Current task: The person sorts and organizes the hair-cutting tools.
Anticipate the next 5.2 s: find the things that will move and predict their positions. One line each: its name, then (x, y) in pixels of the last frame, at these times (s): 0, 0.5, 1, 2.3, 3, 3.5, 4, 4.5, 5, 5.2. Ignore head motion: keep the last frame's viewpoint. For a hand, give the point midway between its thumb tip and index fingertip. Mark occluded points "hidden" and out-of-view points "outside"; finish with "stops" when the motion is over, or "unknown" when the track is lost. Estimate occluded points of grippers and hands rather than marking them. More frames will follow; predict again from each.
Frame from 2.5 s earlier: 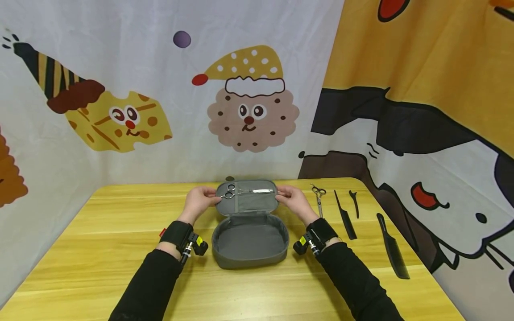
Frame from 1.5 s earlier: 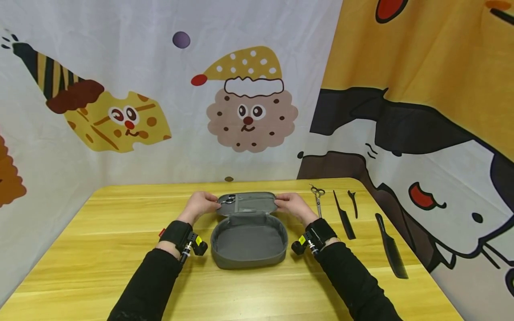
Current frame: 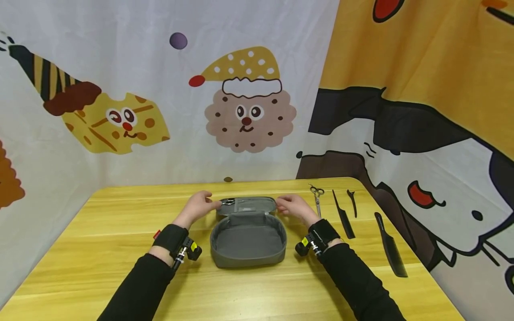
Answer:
silver hair-cutting scissors: (317, 200) (317, 200) (317, 200) (317, 200) (316, 196) (316, 197) (314, 196) (312, 197) (302, 192) (297, 189)
left hand: (217, 199) (218, 198) (224, 199) (248, 214) (257, 217) (261, 218) (268, 220) (268, 218) (269, 206) (265, 199)
right hand: (279, 200) (290, 195) (304, 192) (318, 205) (318, 206) (320, 205) (320, 205) (320, 205) (308, 198) (303, 193)

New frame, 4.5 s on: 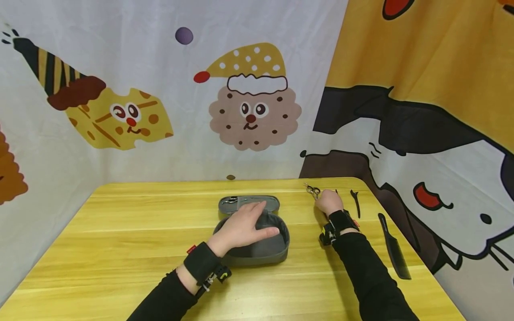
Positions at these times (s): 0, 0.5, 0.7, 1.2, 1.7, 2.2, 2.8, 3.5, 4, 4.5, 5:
silver hair-cutting scissors: (316, 197) (307, 192) (302, 189) (287, 186) (274, 192) (264, 199) (261, 203) (259, 202) (255, 200) (249, 199) (238, 200)
left hand: (272, 217) (272, 205) (269, 198) (257, 184) (251, 181) (250, 188) (251, 196) (248, 197) (244, 195) (236, 195) (223, 197)
right hand: (323, 205) (312, 197) (306, 192) (292, 191) (280, 197) (272, 203) (267, 207) (266, 206) (264, 199) (274, 191) (283, 187)

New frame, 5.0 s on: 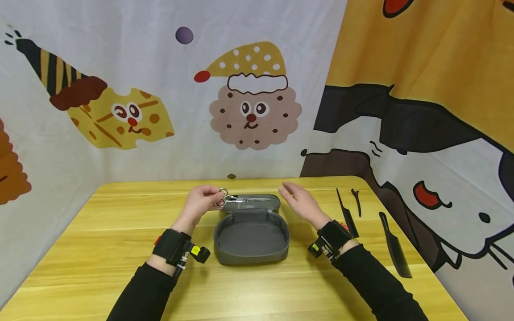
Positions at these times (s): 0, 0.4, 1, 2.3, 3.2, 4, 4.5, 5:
silver hair-cutting scissors: (239, 199) (231, 201) (219, 203) (209, 206) (206, 206) (208, 206) (211, 206) (213, 204)
left hand: (224, 196) (216, 198) (203, 200) (193, 204) (190, 204) (190, 204) (197, 204) (197, 201)
right hand: (283, 186) (284, 187) (280, 196) (277, 201) (279, 195) stops

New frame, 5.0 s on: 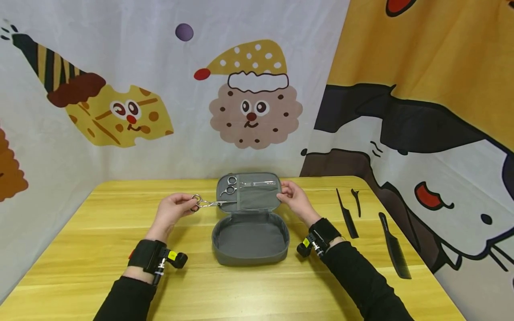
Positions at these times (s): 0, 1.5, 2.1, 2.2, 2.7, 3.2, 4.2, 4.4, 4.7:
silver hair-cutting scissors: (212, 203) (228, 202) (229, 202) (229, 202) (231, 202) (238, 203) (243, 202) stops
left hand: (196, 200) (213, 203) (216, 204) (216, 204) (218, 204) (227, 204) (229, 200) stops

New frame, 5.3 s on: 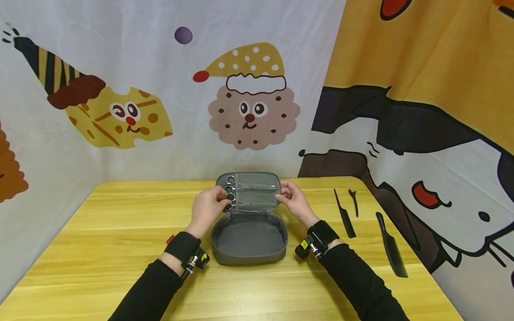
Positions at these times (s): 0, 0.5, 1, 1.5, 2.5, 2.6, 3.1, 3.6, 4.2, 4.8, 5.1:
left hand: (229, 200) (225, 196) (218, 198) (221, 202) stops

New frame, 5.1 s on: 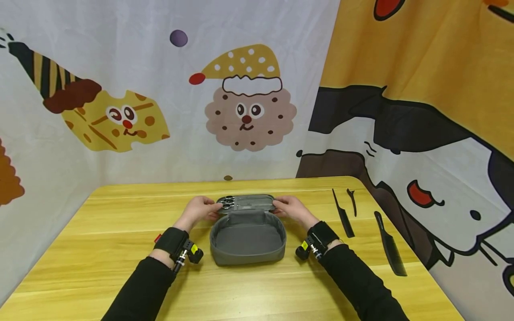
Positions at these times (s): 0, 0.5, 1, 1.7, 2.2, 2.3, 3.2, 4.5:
left hand: (219, 205) (215, 204) (213, 205) (219, 207) (230, 212) (232, 214) (247, 222) (265, 230)
right hand: (276, 201) (280, 201) (290, 200) (316, 199) (327, 199) (329, 199) (340, 211) (341, 212)

